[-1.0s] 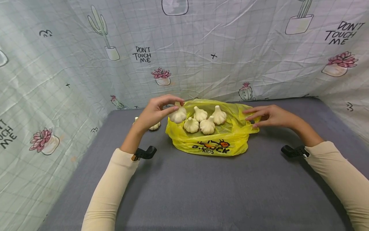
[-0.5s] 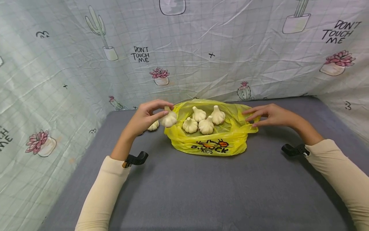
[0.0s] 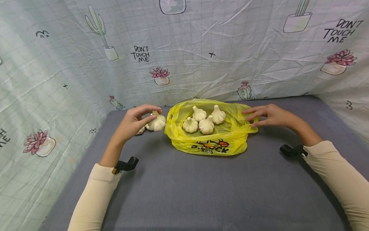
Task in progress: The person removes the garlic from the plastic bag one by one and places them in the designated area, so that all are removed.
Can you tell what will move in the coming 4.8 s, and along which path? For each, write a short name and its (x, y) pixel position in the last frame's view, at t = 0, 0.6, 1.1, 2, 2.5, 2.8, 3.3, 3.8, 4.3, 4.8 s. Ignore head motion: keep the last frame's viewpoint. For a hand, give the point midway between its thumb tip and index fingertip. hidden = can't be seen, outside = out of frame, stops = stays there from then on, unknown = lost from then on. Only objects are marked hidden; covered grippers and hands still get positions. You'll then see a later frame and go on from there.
white garlic bulb: (156, 122) (142, 124) (135, 123) (127, 132) (123, 129) (122, 128) (123, 126) stops
left hand: (157, 115) (142, 118) (133, 118) (126, 125) (123, 122) (122, 121) (122, 119) (123, 119) (122, 120) (122, 112)

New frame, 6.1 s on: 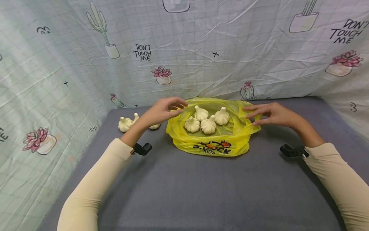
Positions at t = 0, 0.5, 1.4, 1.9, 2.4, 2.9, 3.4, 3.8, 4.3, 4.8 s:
white garlic bulb: (208, 126) (208, 126) (208, 126) (209, 125) (208, 122) (203, 116) (199, 114) (196, 113) (186, 113) (173, 117)
left hand: (184, 108) (201, 110) (215, 119) (213, 118) (212, 114) (207, 108) (203, 107) (200, 107) (190, 108) (178, 111)

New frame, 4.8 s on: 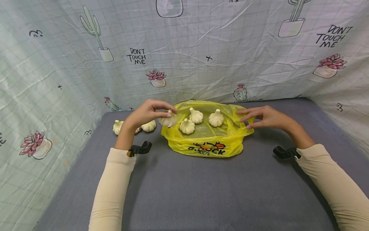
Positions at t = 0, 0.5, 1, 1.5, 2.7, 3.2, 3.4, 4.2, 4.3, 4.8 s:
white garlic bulb: (168, 119) (157, 124) (150, 127) (142, 130) (115, 138) (113, 138) (113, 138) (118, 137) stops
left hand: (173, 113) (160, 120) (152, 123) (144, 124) (114, 131) (112, 132) (111, 131) (111, 122) (112, 120) (129, 118)

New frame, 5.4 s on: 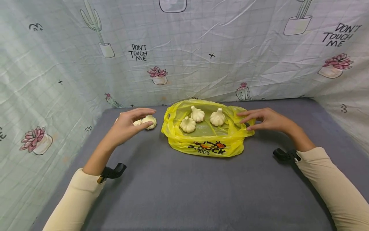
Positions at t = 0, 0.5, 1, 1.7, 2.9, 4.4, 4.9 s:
left hand: (152, 118) (169, 124) (184, 116) (191, 105) (204, 112) (206, 112) (200, 112)

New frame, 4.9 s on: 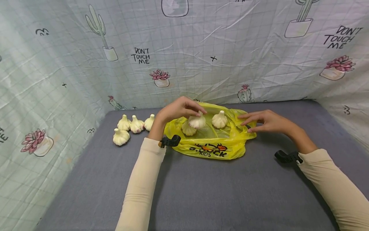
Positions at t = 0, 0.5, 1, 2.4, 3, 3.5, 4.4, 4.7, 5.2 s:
white garlic bulb: (197, 121) (189, 118) (177, 118) (150, 125) (138, 128) (136, 131) (135, 135) stops
left hand: (203, 114) (193, 113) (180, 112) (150, 117) (138, 120) (136, 123) (133, 127) stops

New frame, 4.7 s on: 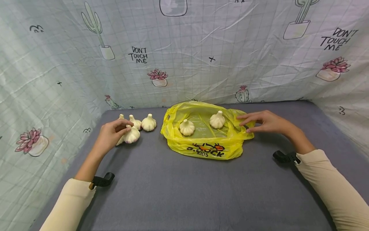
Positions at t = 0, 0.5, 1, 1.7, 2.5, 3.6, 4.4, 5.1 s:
left hand: (130, 127) (130, 127) (129, 127) (130, 123) (157, 115) (186, 121) (190, 122) (191, 122)

